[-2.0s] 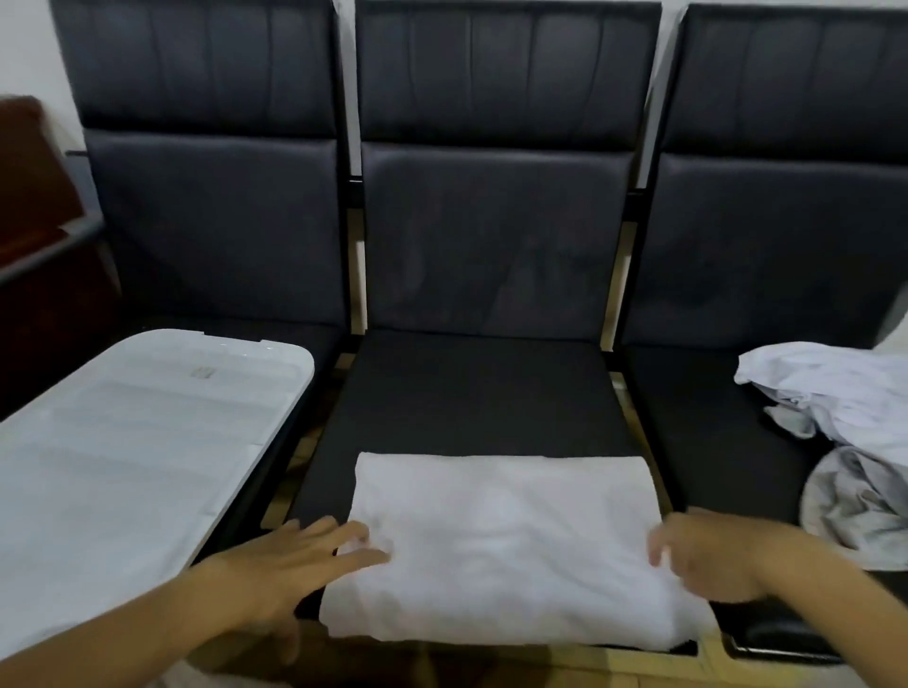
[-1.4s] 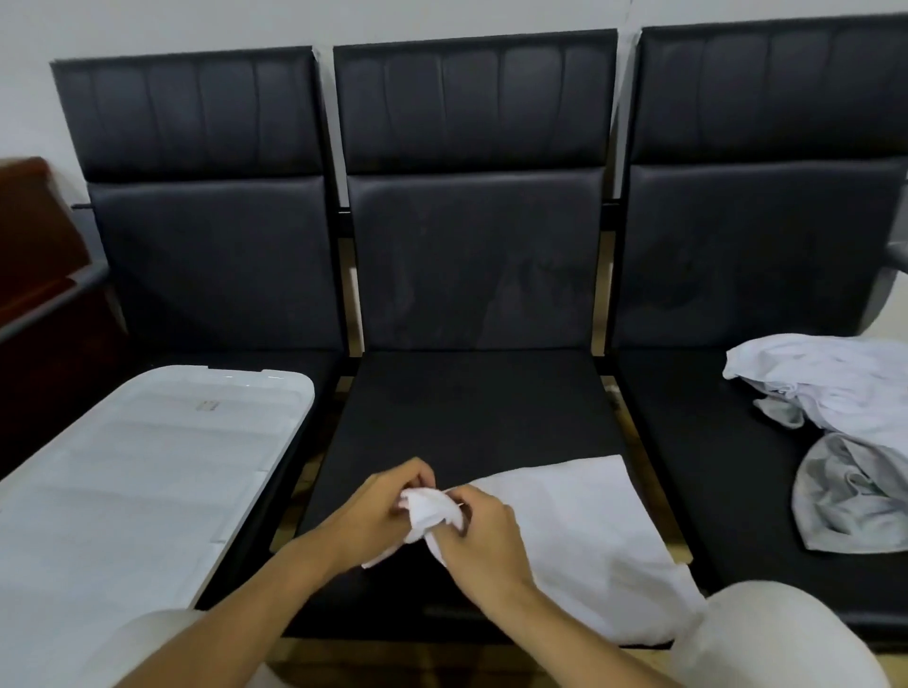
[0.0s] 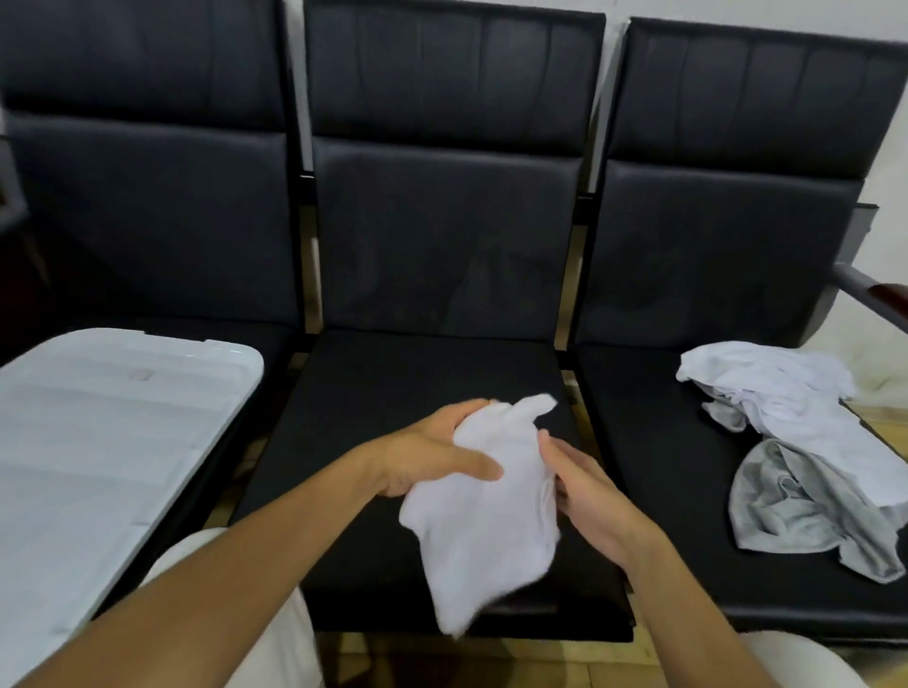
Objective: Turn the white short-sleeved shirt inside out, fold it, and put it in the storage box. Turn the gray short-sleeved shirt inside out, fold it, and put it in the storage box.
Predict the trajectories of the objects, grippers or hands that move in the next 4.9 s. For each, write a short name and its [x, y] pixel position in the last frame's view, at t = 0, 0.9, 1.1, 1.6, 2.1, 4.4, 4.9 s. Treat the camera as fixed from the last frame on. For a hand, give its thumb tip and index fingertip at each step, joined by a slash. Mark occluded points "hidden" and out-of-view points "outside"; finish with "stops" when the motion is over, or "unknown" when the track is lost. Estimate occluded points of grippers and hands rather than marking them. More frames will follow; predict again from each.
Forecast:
white short-sleeved shirt: [482, 518] outside outside outside outside hidden hidden
gray shirt: [806, 508] hidden hidden hidden hidden hidden [360, 443]
white short-sleeved shirt: [794, 404] hidden hidden hidden hidden [551, 458] [510, 466]
left hand: [499, 477]/[510, 433] outside outside outside outside unknown
right hand: [535, 435]/[518, 437] outside outside outside outside [655, 420]/[632, 423] [601, 449]/[609, 457]

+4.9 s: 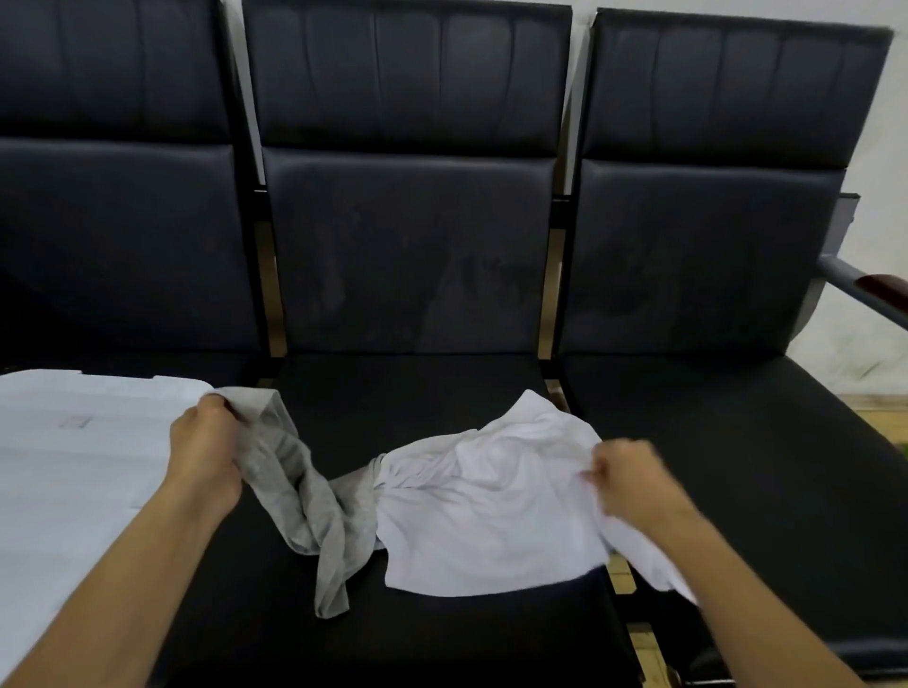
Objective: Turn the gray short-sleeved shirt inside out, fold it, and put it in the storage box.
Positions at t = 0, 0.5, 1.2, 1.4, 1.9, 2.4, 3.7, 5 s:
gray shirt: [315, 504] [419, 496] [435, 496] [442, 492] [416, 500] [471, 499] [412, 485] [352, 469]
white short-sleeved shirt: [497, 504] [830, 457] [889, 490] [842, 481] [699, 466] [707, 451] [693, 467] [693, 467]
left hand: [223, 406]/[244, 397] [270, 405]/[238, 406] [381, 499]/[383, 513] [388, 467]/[400, 467] [371, 468]/[372, 451] [472, 457]/[457, 482] [203, 460]/[245, 453] [453, 459]/[460, 433]
right hand: [595, 476]/[605, 487] [738, 471]/[732, 479] [762, 501]/[802, 499] [726, 482]/[726, 490] [520, 474]/[515, 446] [588, 469]/[597, 426] [612, 407]/[608, 406] [506, 453]/[529, 462]

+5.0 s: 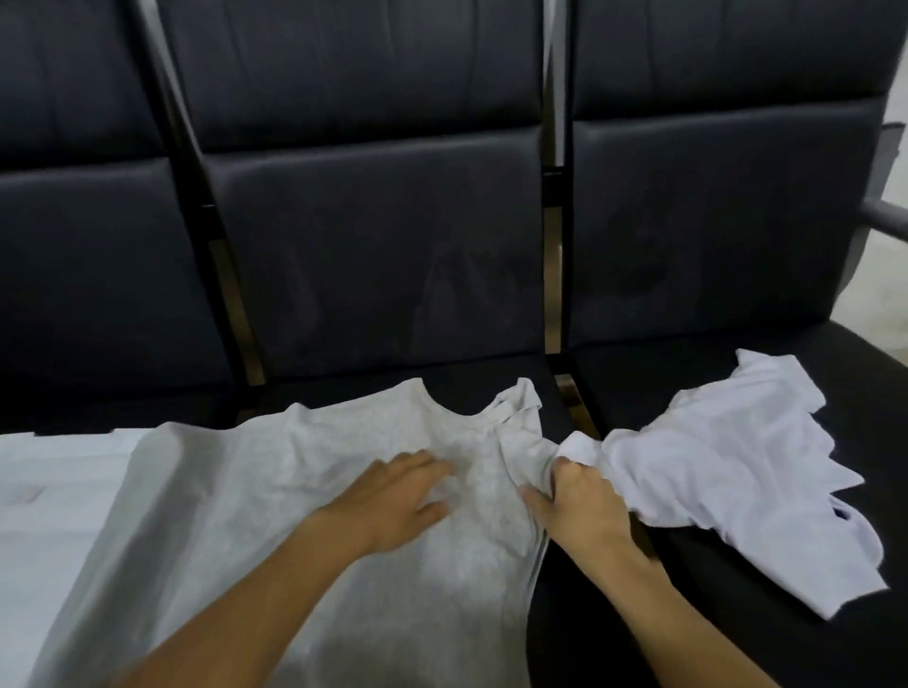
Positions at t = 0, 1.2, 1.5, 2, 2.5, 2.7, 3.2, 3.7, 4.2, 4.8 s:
gray shirt: [333, 525] [338, 508] [347, 515] [381, 494] hidden hidden [393, 608] [371, 494] [399, 560] [421, 659]
left hand: [453, 500]/[460, 463] [330, 375]/[343, 379] [428, 432]/[463, 420] [304, 321]/[314, 325] unknown
right hand: [516, 481]/[545, 488] [430, 545]/[426, 522] [453, 599]/[467, 559] [592, 441]/[575, 437] unknown

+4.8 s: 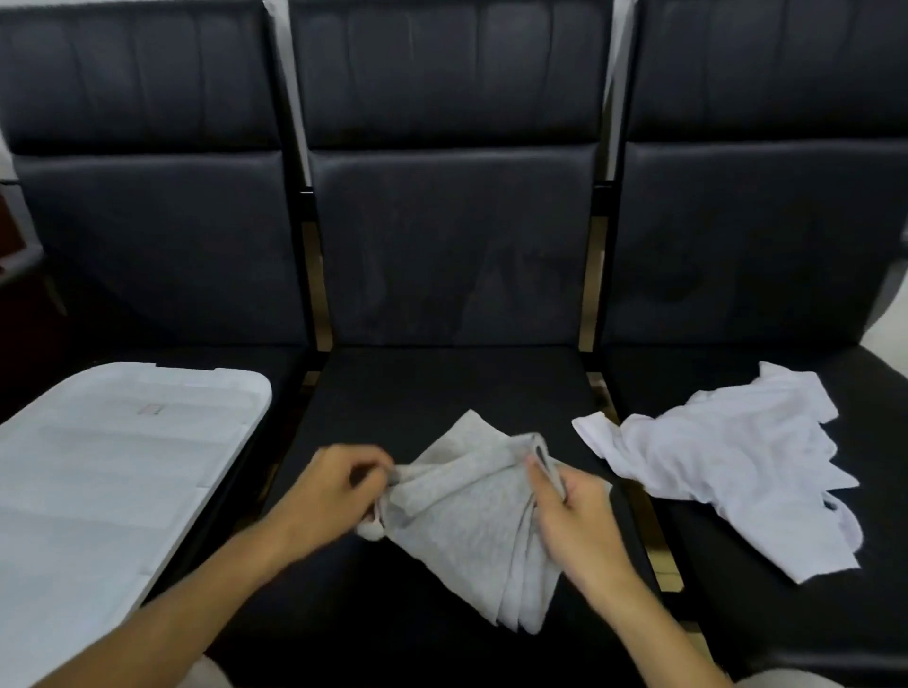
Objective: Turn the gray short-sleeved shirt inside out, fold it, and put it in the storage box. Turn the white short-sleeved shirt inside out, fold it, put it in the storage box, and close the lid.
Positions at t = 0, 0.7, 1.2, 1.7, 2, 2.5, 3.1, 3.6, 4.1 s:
gray shirt: [475, 518] [497, 508] outside hidden outside outside outside outside hidden
left hand: [377, 479]/[397, 492] [463, 484]/[453, 457] outside/[15, 519] unknown
right hand: [521, 454]/[541, 509] [553, 502]/[552, 499] [154, 482]/[151, 446] outside outside outside outside outside [631, 472]/[652, 447]

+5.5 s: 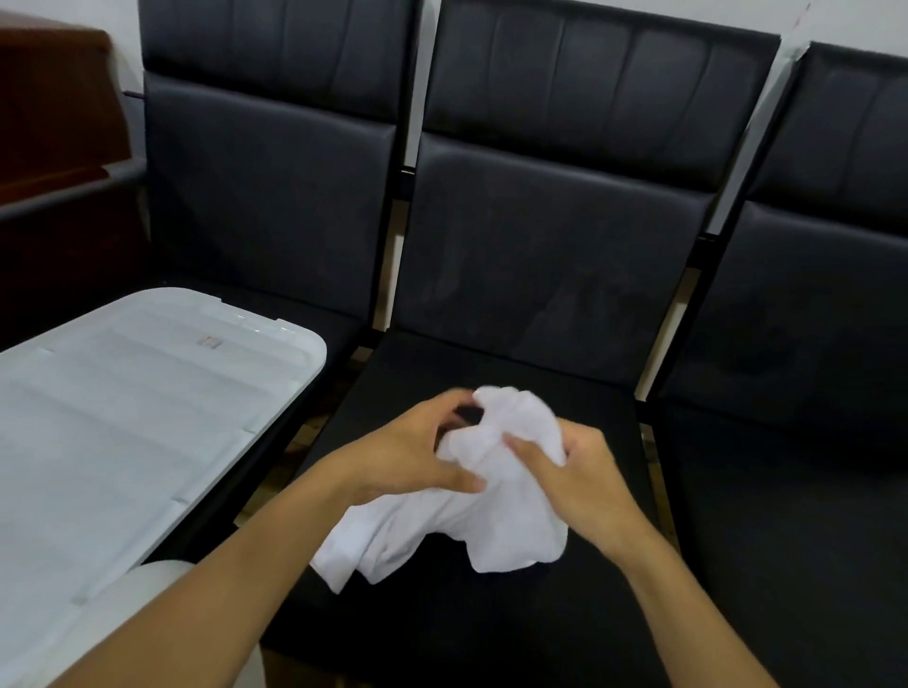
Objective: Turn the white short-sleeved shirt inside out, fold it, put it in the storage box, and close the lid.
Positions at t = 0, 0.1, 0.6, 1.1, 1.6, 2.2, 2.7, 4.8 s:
white short-sleeved shirt: [475, 499] [488, 487] [503, 475] [474, 517] [487, 518] [488, 374] [450, 488] [537, 473]
left hand: [490, 479]/[501, 414] [484, 469]/[484, 468] [485, 395]/[493, 428] [484, 501]/[504, 499] [369, 448]/[380, 459] [280, 277]/[301, 245] [238, 554]/[264, 512] [640, 588]/[651, 599]
right hand: [507, 432]/[499, 423] [542, 415]/[526, 416] [588, 445]/[586, 390] [516, 515]/[513, 524] [578, 531]/[588, 545] [743, 355]/[729, 326] outside [805, 588]/[788, 572]

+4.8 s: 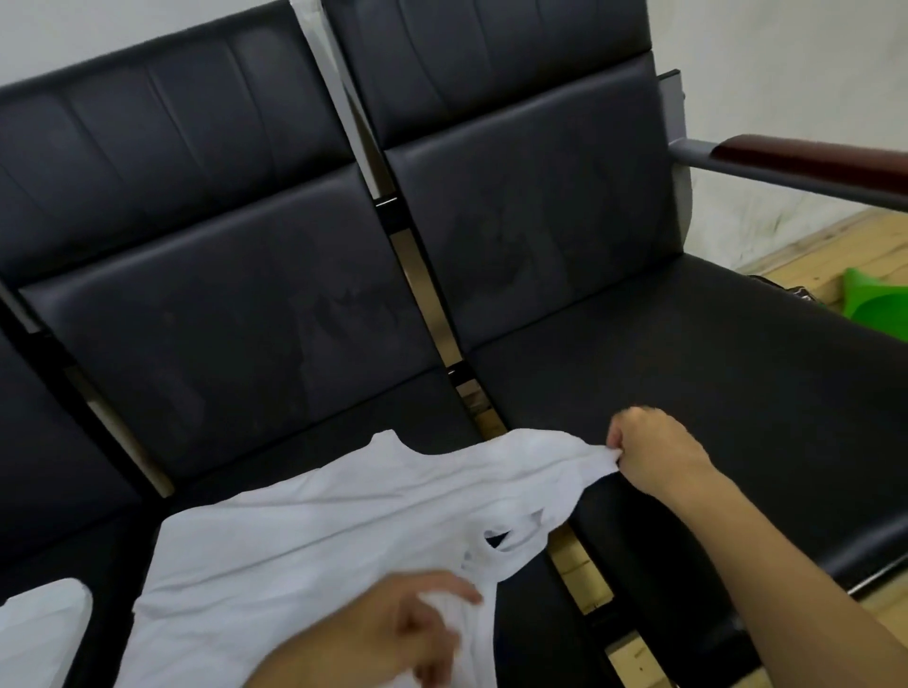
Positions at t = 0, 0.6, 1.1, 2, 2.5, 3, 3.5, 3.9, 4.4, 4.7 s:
white short-sleeved shirt: [348, 553] [437, 529] [465, 501] [339, 594] [352, 595] [208, 611] outside outside outside outside
left hand: [459, 621]/[484, 613] [547, 380]/[541, 407] [531, 335]/[523, 322] [338, 492]/[373, 453] [375, 461]/[370, 457] [132, 414]/[136, 416] unknown
right hand: [629, 449]/[614, 443] [572, 390]/[566, 372] [633, 414]/[631, 421] [468, 616]/[465, 534] [431, 517]/[440, 526] [328, 586]/[336, 593] [64, 566]/[44, 589] unknown

